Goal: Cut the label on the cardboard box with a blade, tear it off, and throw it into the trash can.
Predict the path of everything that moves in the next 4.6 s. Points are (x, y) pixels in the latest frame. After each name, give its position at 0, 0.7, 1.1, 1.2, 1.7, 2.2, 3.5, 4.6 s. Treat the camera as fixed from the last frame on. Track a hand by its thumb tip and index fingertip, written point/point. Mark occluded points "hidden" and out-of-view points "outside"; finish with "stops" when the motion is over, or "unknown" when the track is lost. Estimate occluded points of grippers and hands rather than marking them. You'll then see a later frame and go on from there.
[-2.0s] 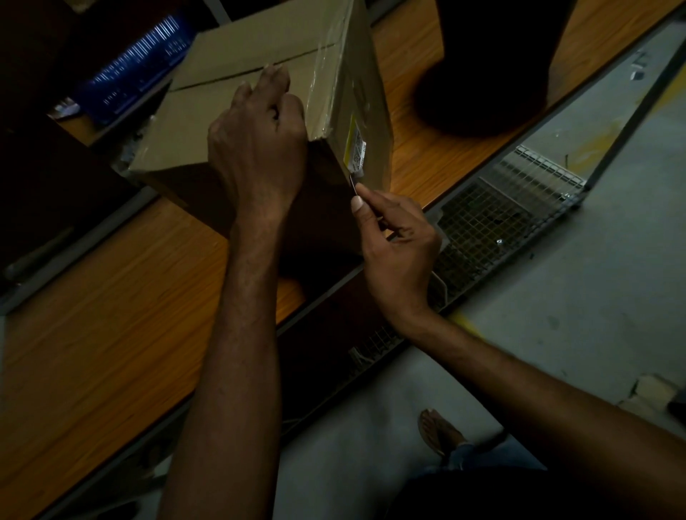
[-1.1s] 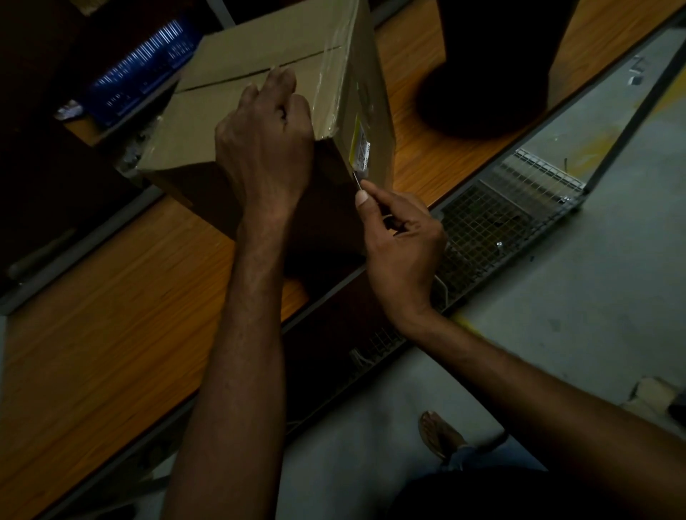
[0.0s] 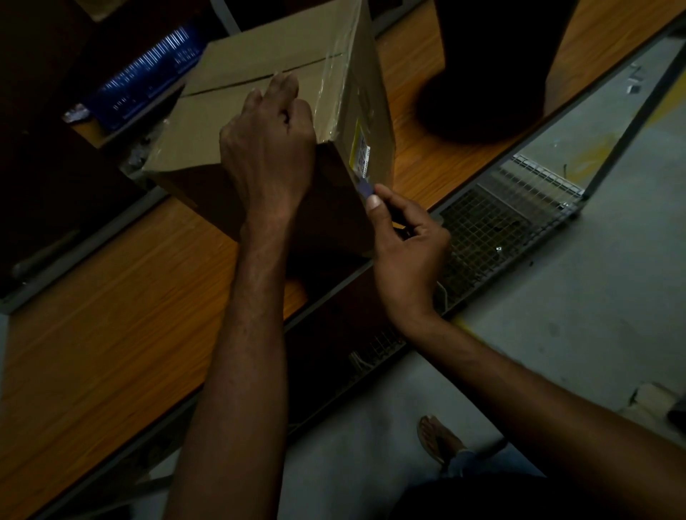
small blue-grey blade: (367, 190) (394, 214) (358, 194) (362, 191) (360, 184) (360, 184) (431, 173) (438, 172)
right hand: (381, 201)/(383, 185) (400, 214)/(391, 212) (370, 207)/(371, 193) (372, 204)/(374, 191) (370, 197)/(371, 184) (372, 196)/(376, 181) (440, 156)/(438, 156) (372, 171)/(370, 169)

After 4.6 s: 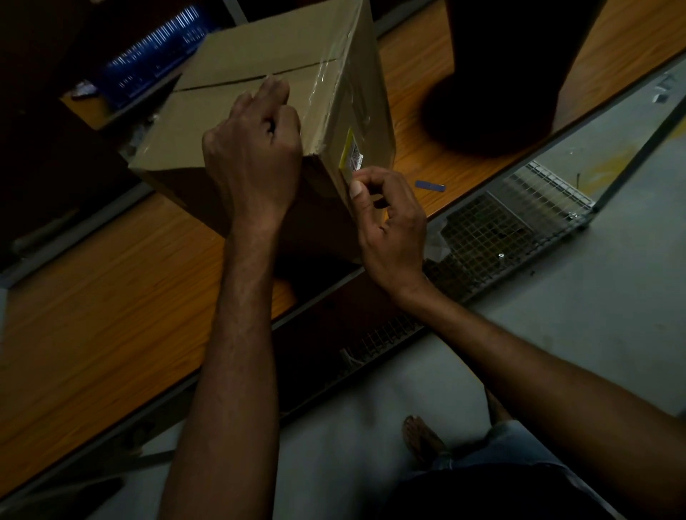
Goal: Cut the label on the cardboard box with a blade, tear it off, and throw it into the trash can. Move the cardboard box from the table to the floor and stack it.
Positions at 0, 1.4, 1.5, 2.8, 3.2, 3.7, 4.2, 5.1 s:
taped brown cardboard box: (281, 139) (280, 140) (279, 140) (293, 131) (294, 133) (293, 134) (293, 132) (292, 124)
white and yellow barcode label: (352, 158) (360, 163) (364, 163) outside outside outside hidden hidden
left hand: (277, 102)/(279, 77) (277, 103)/(277, 76) (277, 103)/(277, 78) (301, 82)/(290, 65) (300, 84)/(287, 64) stops
right hand: (360, 186)/(358, 183) (382, 174)/(376, 181) (389, 175)/(384, 180) outside outside outside outside (385, 153)/(378, 127)

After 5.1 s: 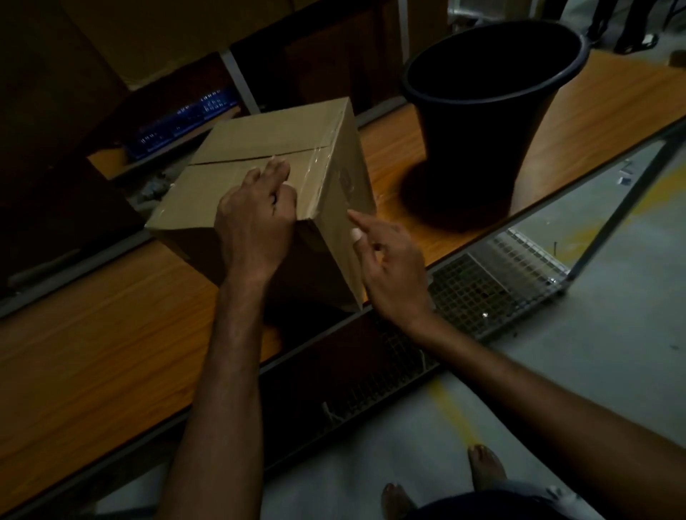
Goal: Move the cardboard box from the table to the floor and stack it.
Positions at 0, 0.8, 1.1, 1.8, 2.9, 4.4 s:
right hand: (353, 233)/(350, 210) (336, 243)/(338, 213) (338, 259)/(337, 230) (345, 247)/(347, 222) (334, 238)/(337, 209) (329, 211)/(342, 229)

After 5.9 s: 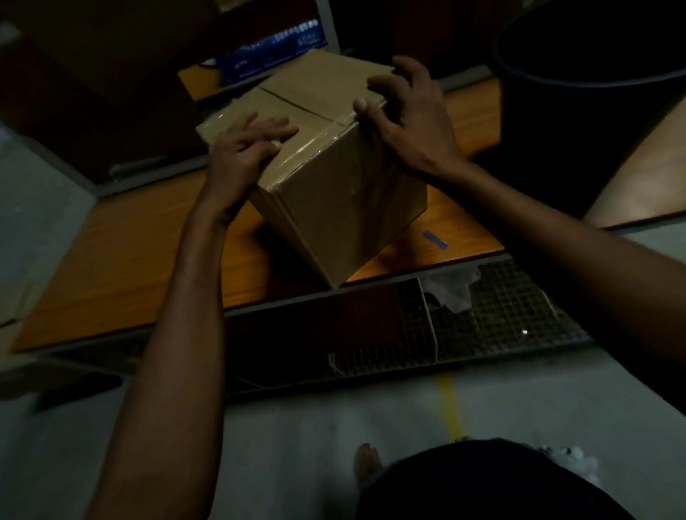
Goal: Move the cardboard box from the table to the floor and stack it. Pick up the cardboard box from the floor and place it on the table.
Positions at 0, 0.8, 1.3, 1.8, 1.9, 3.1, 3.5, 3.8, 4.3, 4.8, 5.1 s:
taped brown cardboard box: (319, 166) (313, 175) (200, 235) (7, 337) outside outside outside outside outside outside outside
left hand: (276, 143)/(294, 126) (230, 162)/(224, 141) unknown
right hand: (357, 103)/(373, 80) (333, 108)/(323, 80) unknown

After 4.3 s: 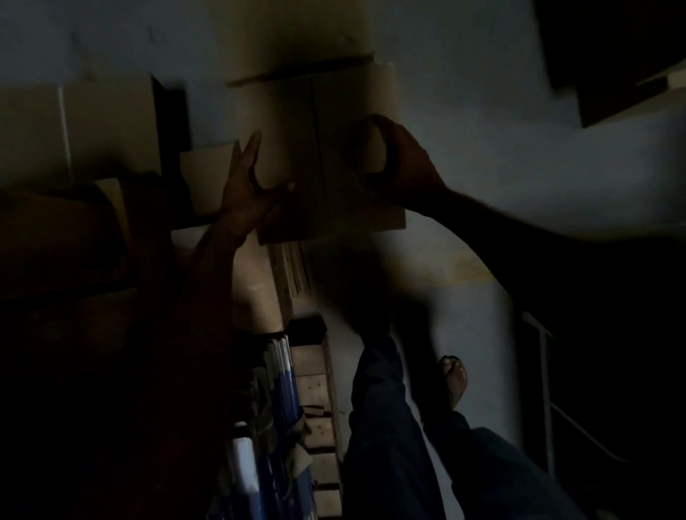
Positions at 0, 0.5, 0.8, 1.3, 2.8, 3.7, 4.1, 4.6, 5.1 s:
taped brown cardboard box: (319, 153) (319, 142) (338, 154) stops
left hand: (292, 190)/(257, 139) (291, 174)/(260, 133) (300, 164)/(283, 134) (599, 62)/outside outside outside outside outside outside
right hand: (361, 177)/(380, 119) (362, 161)/(379, 112) (406, 156)/(414, 125) outside outside outside outside outside outside

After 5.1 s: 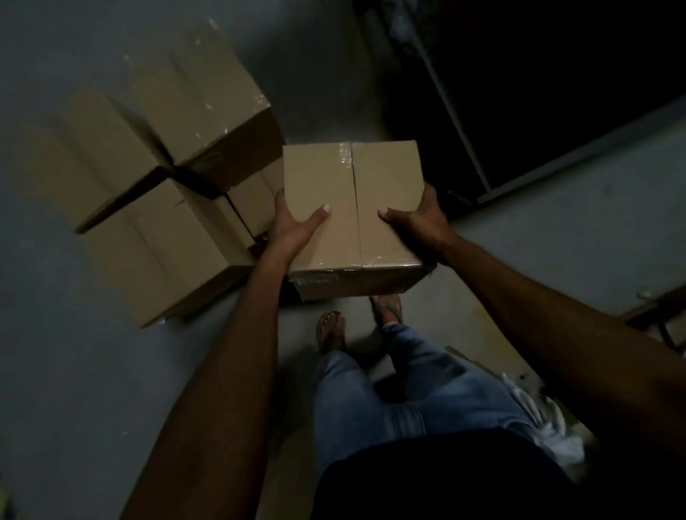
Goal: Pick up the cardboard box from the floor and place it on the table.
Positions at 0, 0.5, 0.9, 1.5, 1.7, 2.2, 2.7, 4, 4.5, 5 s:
taped brown cardboard box: (356, 217) (538, 284) outside outside outside outside outside outside hidden hidden
left hand: (329, 209)/(289, 188) (525, 245)/(487, 191) outside outside outside outside outside unknown
right hand: (382, 214)/(416, 185) (576, 285)/(607, 278) outside outside outside outside outside unknown

